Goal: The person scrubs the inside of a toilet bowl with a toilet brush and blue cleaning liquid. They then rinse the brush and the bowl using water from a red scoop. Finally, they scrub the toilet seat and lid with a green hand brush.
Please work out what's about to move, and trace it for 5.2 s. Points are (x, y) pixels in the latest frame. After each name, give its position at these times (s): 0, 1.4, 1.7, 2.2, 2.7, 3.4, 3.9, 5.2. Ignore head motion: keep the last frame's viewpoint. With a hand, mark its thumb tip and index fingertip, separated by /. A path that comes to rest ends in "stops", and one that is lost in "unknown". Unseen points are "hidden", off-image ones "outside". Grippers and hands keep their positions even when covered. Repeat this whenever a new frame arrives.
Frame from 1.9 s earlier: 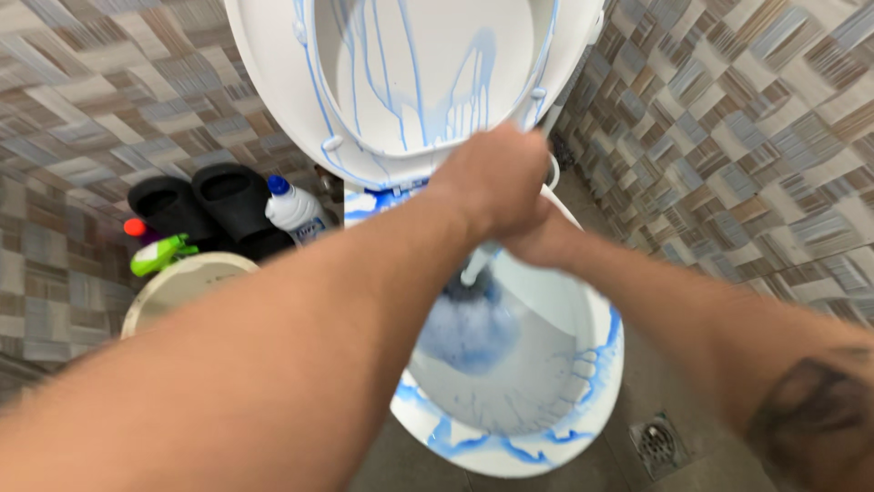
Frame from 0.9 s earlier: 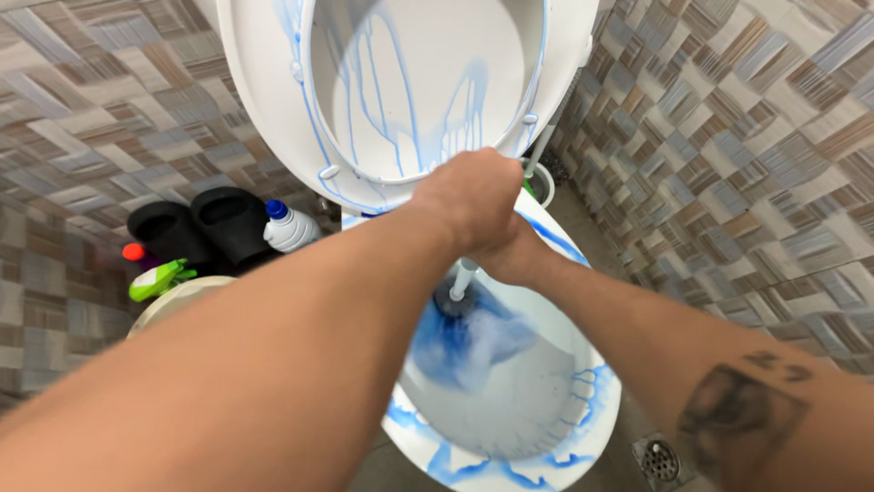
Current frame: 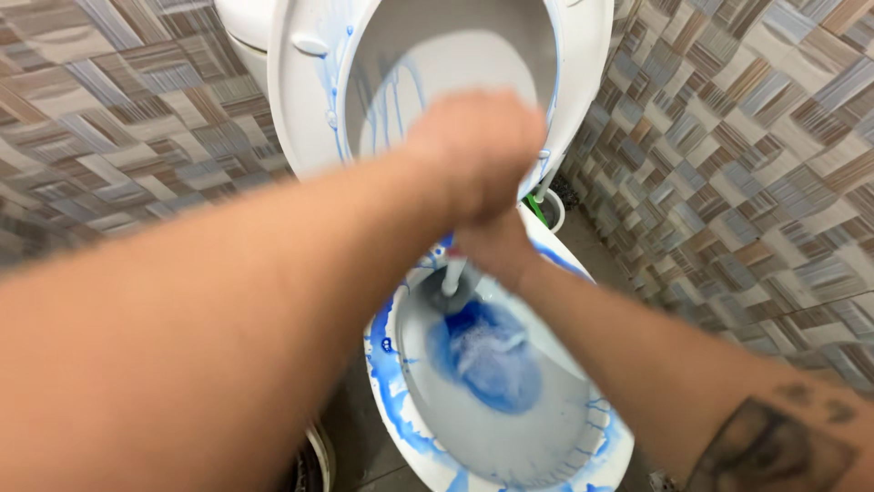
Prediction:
white toilet brush with round grey head: (456, 264) (482, 306) (498, 388) (513, 404) (510, 402) (560, 430) outside outside
left hand: (488, 185)/(503, 175) (495, 334)/(488, 307) (553, 328)/(522, 315) (564, 306)/(525, 307) (536, 345)/(507, 329) (589, 419)/(578, 402) outside outside
right hand: (427, 215)/(442, 183) (430, 344)/(439, 321) (463, 358)/(473, 310) (482, 358)/(483, 316) (477, 391)/(471, 355) (796, 426)/(732, 400) outside outside

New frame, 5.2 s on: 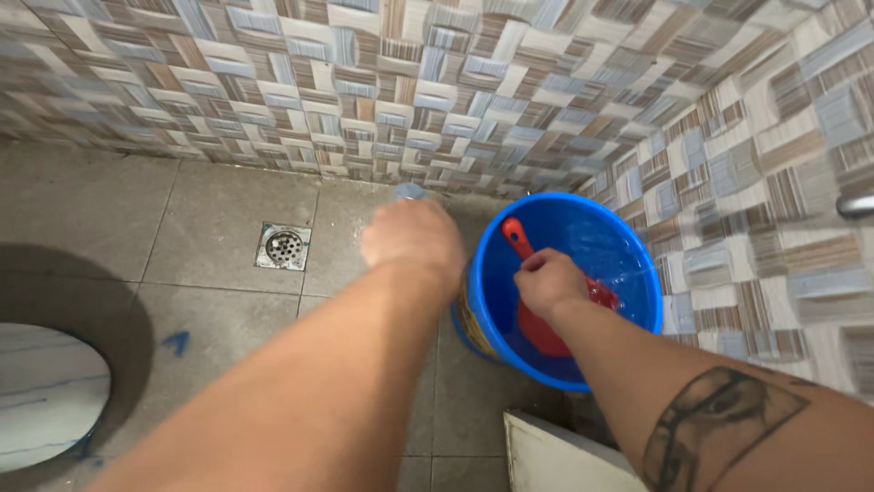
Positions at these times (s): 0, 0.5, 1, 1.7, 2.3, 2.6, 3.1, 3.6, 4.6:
white toilet brush with round grey head: (408, 195) (419, 204) (418, 214) (392, 195) (220, 151) outside hidden hidden hidden
red plastic water scoop: (549, 303) (529, 304) (530, 313) (541, 301) (566, 290) (530, 276) outside hidden hidden
left hand: (428, 230)/(422, 233) (441, 231)/(439, 240) (435, 233)/(430, 241) (407, 216)/(403, 228) (179, 221)/(188, 195) outside unknown
right hand: (520, 275)/(523, 268) (517, 245)/(498, 227) (502, 256)/(509, 259) (565, 309)/(570, 312) (596, 299)/(585, 354) (550, 304)/(543, 356) (150, 284)/(222, 355) unknown

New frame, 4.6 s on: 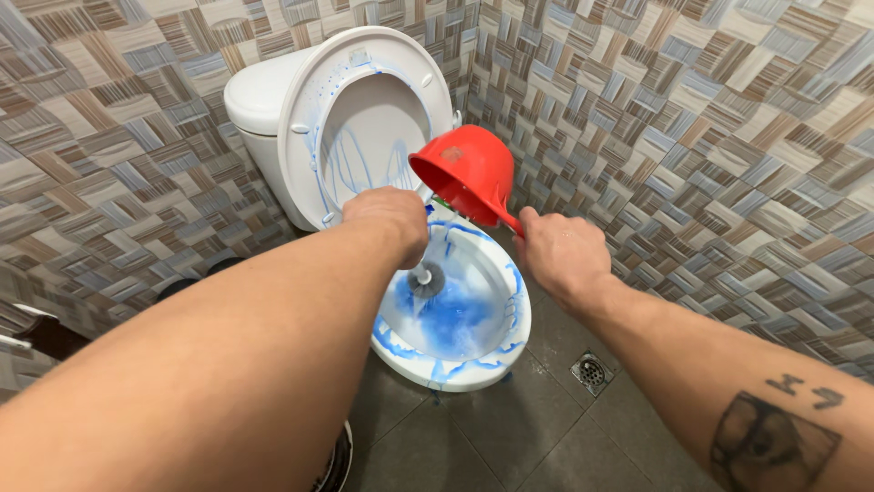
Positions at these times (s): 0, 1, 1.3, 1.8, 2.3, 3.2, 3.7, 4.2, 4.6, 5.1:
white toilet brush with round grey head: (419, 271) (459, 283) (474, 291) (479, 287) (563, 262) (684, 245) (483, 242) (384, 285) (357, 289) (374, 288)
red plastic water scoop: (468, 178) (543, 223) (632, 272) outside outside (780, 259) (628, 203) (466, 234) (463, 236) (491, 228)
left hand: (395, 254)/(401, 238) (436, 274)/(429, 263) (456, 277)/(449, 266) (482, 265)/(475, 256) (593, 247)/(583, 240) (667, 246)/(649, 235) (460, 223)/(449, 216) (353, 272)/(350, 259) (330, 272)/(326, 262) (342, 274)/(339, 263)
right hand: (516, 242)/(534, 233) (569, 274)/(572, 294) (641, 318)/(627, 341) outside outside (829, 323)/(816, 348) (692, 257)/(688, 281) (514, 274)/(527, 295) (496, 280)/(513, 297) (499, 281)/(491, 288)

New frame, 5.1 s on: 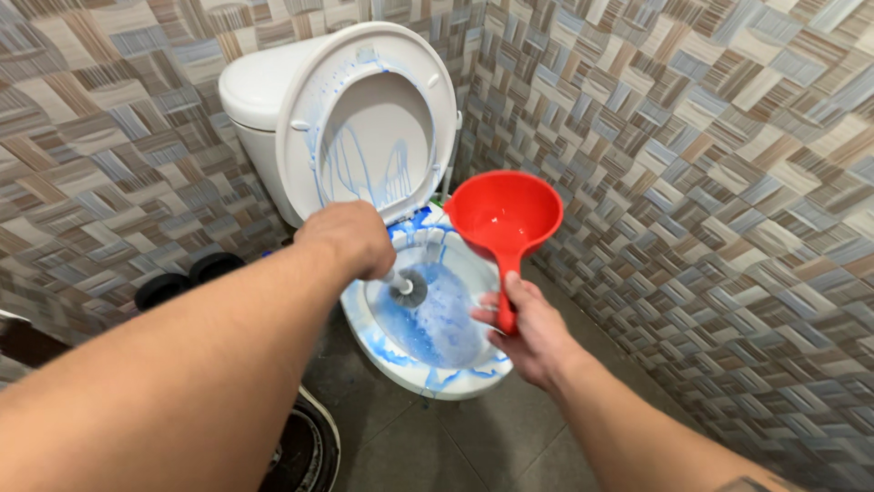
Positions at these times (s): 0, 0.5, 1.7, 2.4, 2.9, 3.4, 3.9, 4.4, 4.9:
white toilet brush with round grey head: (395, 279) (408, 257) (401, 224) (406, 217) (396, 228) (397, 250) (468, 240) (467, 268) (530, 280)
red plastic water scoop: (505, 224) (555, 125) (594, 118) (575, 107) (525, 71) (548, 97) (561, 142) (702, 314) outside
left hand: (366, 264)/(360, 254) (377, 244)/(377, 240) (362, 219)/(359, 225) (367, 207)/(362, 216) (354, 216)/(352, 221) (378, 287)/(380, 274) (448, 244)/(436, 244) (495, 231)/(480, 229) (600, 215)/(582, 208)
right hand: (512, 275)/(502, 283) (482, 208)/(494, 199) (499, 191)/(521, 184) (504, 192)/(531, 177) (500, 187)/(519, 170) (516, 224)/(530, 203) (523, 249)/(528, 221) (605, 383)/(607, 373) outside

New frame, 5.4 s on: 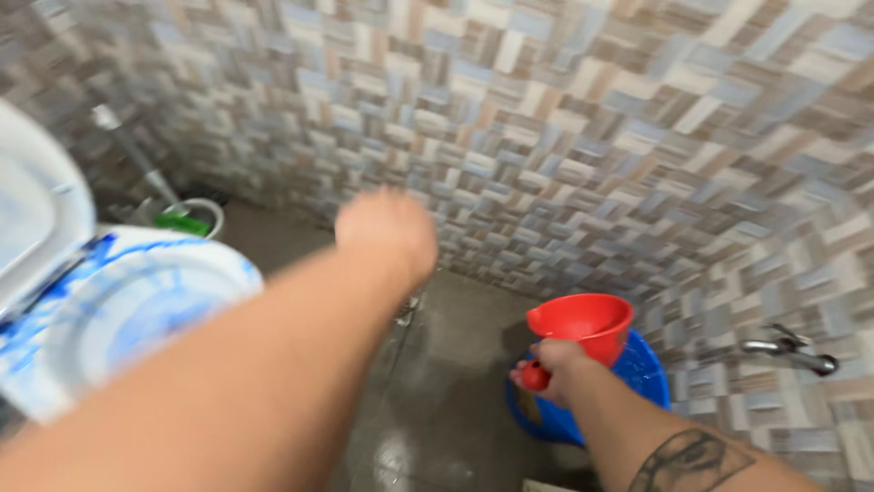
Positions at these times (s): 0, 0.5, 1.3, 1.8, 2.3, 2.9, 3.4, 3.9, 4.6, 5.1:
white toilet brush with round grey head: (330, 296) (465, 304) (318, 326) (240, 384) (244, 388) (213, 316) (195, 293) (188, 295) (159, 153) (136, 167)
red plastic water scoop: (579, 331) (619, 373) (588, 400) hidden hidden hidden hidden hidden hidden hidden
left hand: (411, 227)/(405, 226) (462, 317)/(443, 319) (266, 396)/(268, 407) (167, 451)/(175, 462) (88, 372)/(95, 380) (46, 369)/(61, 383) (22, 392)/(35, 401) (17, 349)/(32, 376) (179, 133)/(171, 128) (169, 141)/(160, 143)
right hand: (531, 346)/(529, 353) (616, 370)/(611, 383) (329, 360)/(352, 354) (271, 417)/(270, 373) (275, 413)/(272, 382) (248, 310)/(231, 307) (232, 283)/(222, 284) (217, 289)/(228, 292) (201, 130)/(195, 128) (146, 119)/(153, 119)

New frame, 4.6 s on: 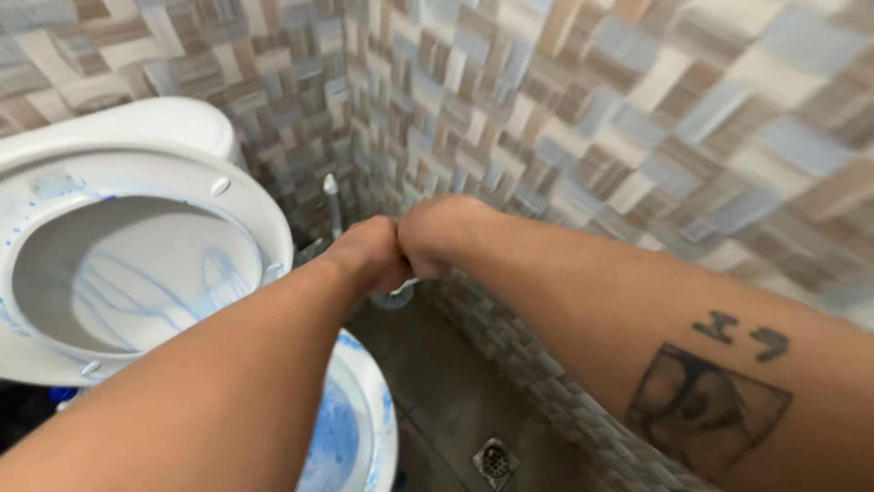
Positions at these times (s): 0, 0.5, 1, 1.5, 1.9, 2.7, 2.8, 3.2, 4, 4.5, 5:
white toilet brush with round grey head: (393, 290) (358, 278) (333, 269) (313, 263) (308, 247) (298, 236) stops
green hand scrub brush: (364, 289) (364, 289) (364, 289) (364, 289) (364, 289) (383, 265) (384, 262) (364, 250) (382, 270) (378, 245) (452, 228)
left hand: (415, 272)/(406, 256) (390, 247)/(378, 240) (351, 234)/(322, 244) (352, 238)/(335, 249) (358, 240)/(350, 251) (374, 244)/(375, 251) (379, 245)/(379, 251) (389, 252)/(391, 251) (386, 255)/(384, 263) (382, 242)/(383, 265) (456, 232)/(437, 244)
right hand: (442, 287)/(433, 277) (385, 232)/(388, 231) (334, 225)/(343, 229) (306, 218)/(308, 217) (312, 231)/(316, 224) (382, 238)/(388, 247) (386, 240)/(391, 247) (391, 266)/(399, 266) (381, 272)/(386, 273) (389, 261)/(395, 252) (457, 253)/(471, 244)

